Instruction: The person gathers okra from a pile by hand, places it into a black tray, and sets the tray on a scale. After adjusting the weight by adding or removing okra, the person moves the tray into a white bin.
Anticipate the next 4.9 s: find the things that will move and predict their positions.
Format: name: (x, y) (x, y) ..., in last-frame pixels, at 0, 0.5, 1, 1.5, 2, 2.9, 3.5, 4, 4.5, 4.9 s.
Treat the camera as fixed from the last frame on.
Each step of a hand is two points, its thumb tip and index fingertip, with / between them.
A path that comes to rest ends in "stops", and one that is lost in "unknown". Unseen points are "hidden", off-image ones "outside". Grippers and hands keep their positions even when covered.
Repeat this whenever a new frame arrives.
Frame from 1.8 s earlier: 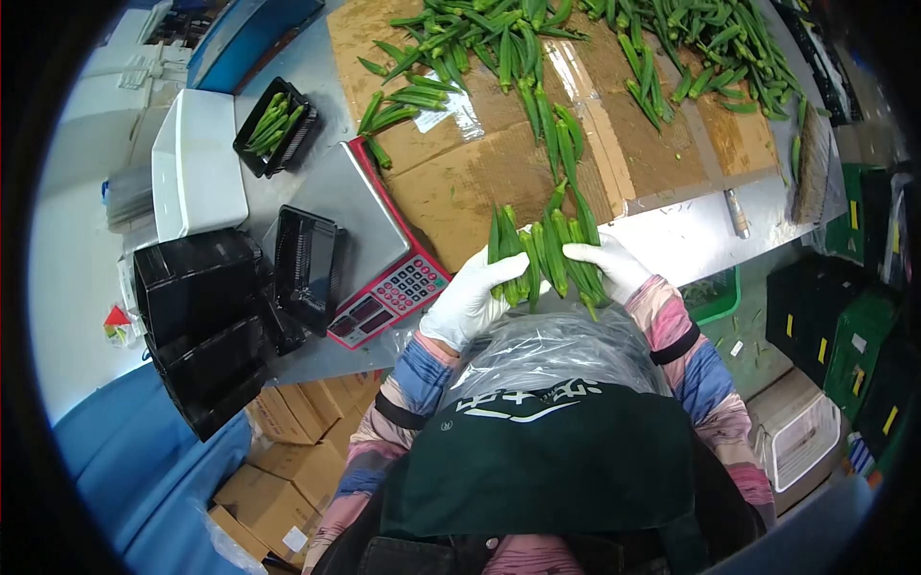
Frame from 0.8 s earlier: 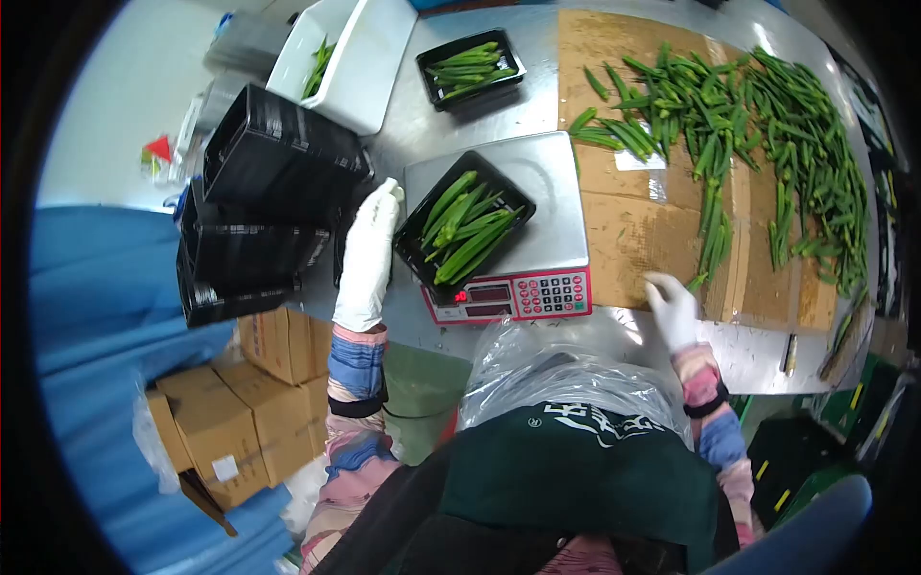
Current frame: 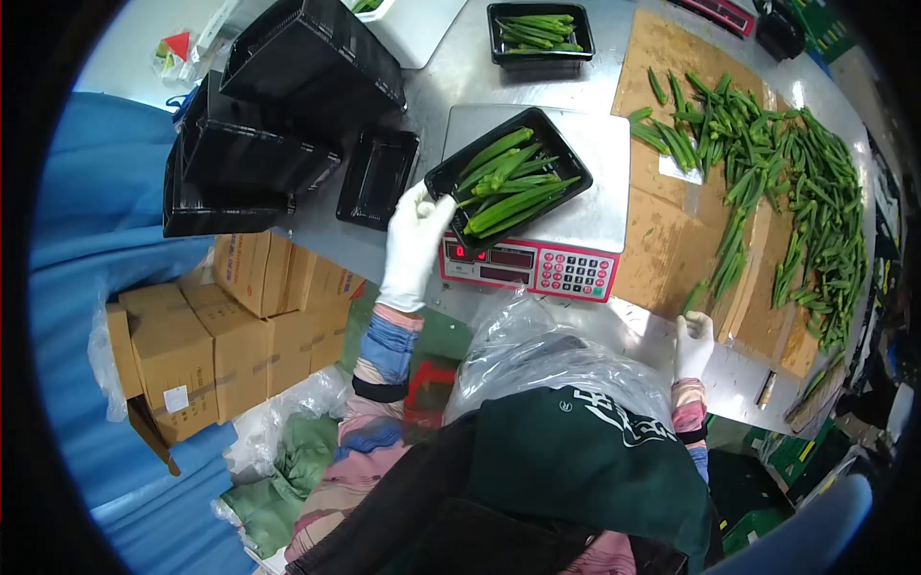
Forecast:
black plastic tray: (508, 178) (556, 201) (557, 200) (573, 181) (534, 78) (538, 70) stops
bunch of okra: (509, 181) (557, 203) (557, 203) (572, 187) (535, 76) (540, 70) stops
black plastic tray: (377, 177) (377, 177) (377, 177) (377, 177) (377, 177) (378, 176) (497, 162) (501, 169) stops
bunch of okra: hidden hidden hidden hidden hidden hidden hidden hidden (766, 267) (797, 261)
left hand: (443, 201)/(430, 182) (491, 204)/(480, 171) (431, 180)/(430, 164) (506, 180)/(512, 166) (482, 74)/(484, 75) (407, 181)/(408, 180) (494, 189)/(489, 178) (740, 226)/(735, 205) (742, 251)/(742, 205) (753, 236)/(753, 213)
right hand: (680, 316)/(687, 314) (631, 225)/(630, 206) (649, 325)/(650, 324) (651, 319)/(651, 322) (652, 321)/(651, 323) (653, 319)/(653, 318) (706, 295)/(706, 299) (737, 291)/(738, 290) (764, 275)/(768, 270) (792, 261)/(800, 266)

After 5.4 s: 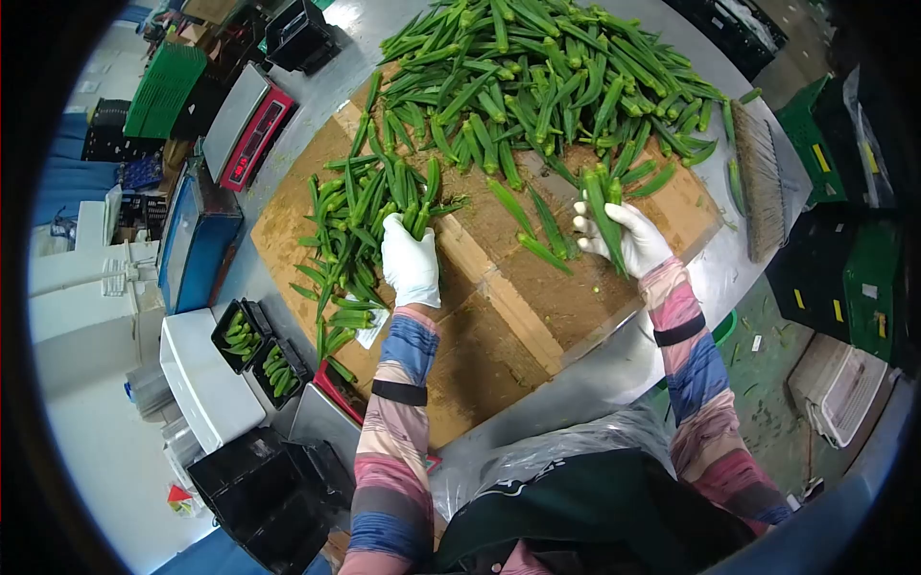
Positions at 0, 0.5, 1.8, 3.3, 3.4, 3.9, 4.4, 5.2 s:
bunch of okra: (604, 213) (596, 172) (649, 195) (403, 455) (394, 459) (394, 461) (413, 477) (391, 467)
left hand: (425, 229)/(400, 220) (518, 219)/(530, 202) (408, 255)/(387, 247) (366, 500)/(374, 474) (362, 505)/(365, 482) (349, 503)/(360, 483) (402, 534)/(340, 510) (336, 502)/(355, 486)
right hand: (607, 204)/(588, 192) (591, 190)/(611, 176) (652, 209)/(653, 177) (399, 481)/(394, 466) (389, 487)/(386, 468) (387, 498)/(383, 470) (395, 510)/(381, 474) (380, 492)/(377, 476)

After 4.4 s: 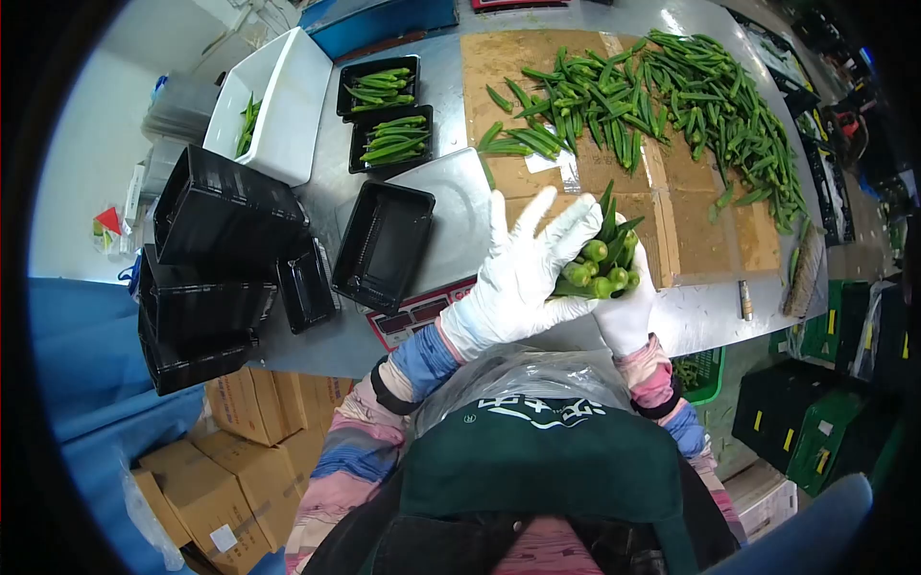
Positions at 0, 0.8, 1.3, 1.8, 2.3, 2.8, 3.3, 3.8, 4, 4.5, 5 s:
black plastic tray: (383, 244) (383, 244) (383, 244) (383, 244) (377, 243) (391, 225) (391, 221) (391, 221) (398, 223) (391, 137) (385, 136)
bunch of okra: (602, 259) (530, 263) (371, 246) (375, 250) (373, 250) (387, 230) (393, 218) (393, 218) (398, 224) (390, 136) (382, 131)
single okra pod: hidden hidden hidden hidden hidden hidden (387, 200) (575, 280) stops
left hand: (592, 299)/(590, 206) (491, 235)/(531, 233) (348, 224)/(355, 210) (277, 292)/(288, 280) (348, 294)/(352, 298) (366, 263)/(363, 282) (385, 223)/(374, 233) (388, 267)/(366, 251) (373, 271)/(351, 260) (351, 162)/(357, 158) (315, 245)/(305, 244)
right hand: (573, 279)/(607, 222) (551, 258)/(534, 251) (387, 244)/(393, 231) (592, 293)/(584, 292) (587, 293)/(581, 293) (587, 293)/(580, 294) (583, 293)/(576, 296) (543, 269)/(527, 276) (545, 278)/(531, 284) (542, 278)/(531, 282) (539, 285)/(532, 282)

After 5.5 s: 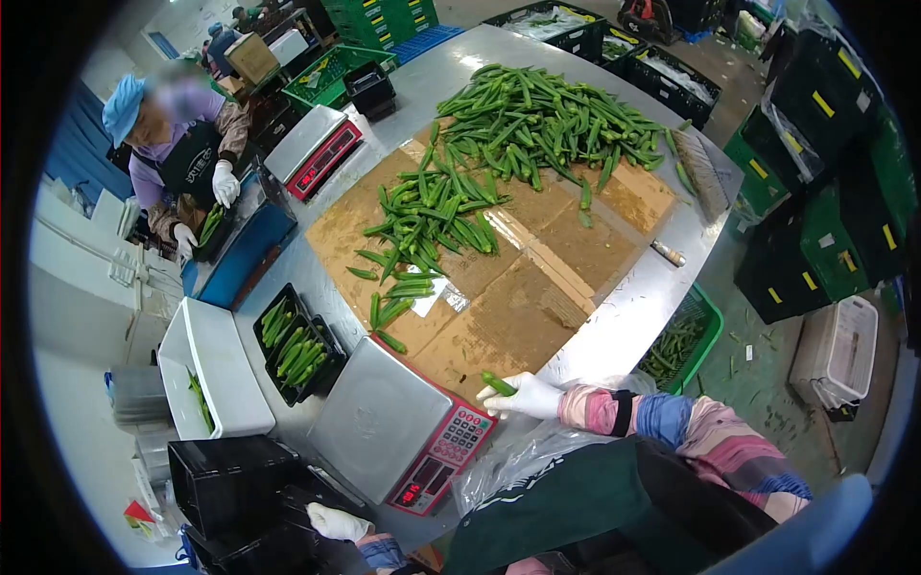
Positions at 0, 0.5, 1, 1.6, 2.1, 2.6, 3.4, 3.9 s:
black plastic tray: (331, 499) (375, 426) hidden hidden hidden (371, 441) stops
single okra pod: (499, 385) (538, 312) hidden hidden hidden hidden hidden hidden
pile of okra: (550, 122) (550, 122) (543, 126) (549, 130) (509, 162) (497, 219) (507, 233) (507, 233)
handful of okra: hidden hidden hidden hidden hidden hidden (593, 308) (605, 341)
left hand: (316, 500)/(313, 495) (401, 436)/(375, 411) (499, 158)/(481, 139) (579, 135)/(560, 96) (525, 187)/(488, 155) (548, 334)/(555, 288) (539, 369)/(517, 334) (514, 372)/(503, 368)
right hand: (486, 403)/(480, 402) (534, 322)/(533, 320) (632, 120)/(641, 117) (601, 110)/(613, 112) (540, 167)/(533, 156) (592, 297)/(565, 285) (611, 293)/(583, 283) (605, 346)/(603, 333)

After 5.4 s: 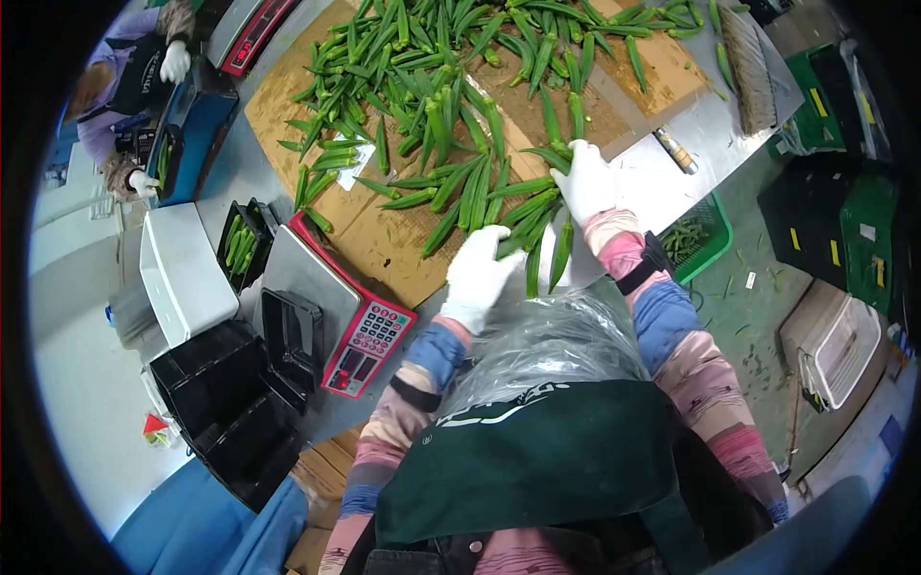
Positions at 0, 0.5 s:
handful of okra: (558, 155) (558, 235)
left hand: (513, 253)/(501, 233) (528, 216)/(528, 198)
right hand: (555, 171)/(576, 150) (556, 251)/(577, 222)

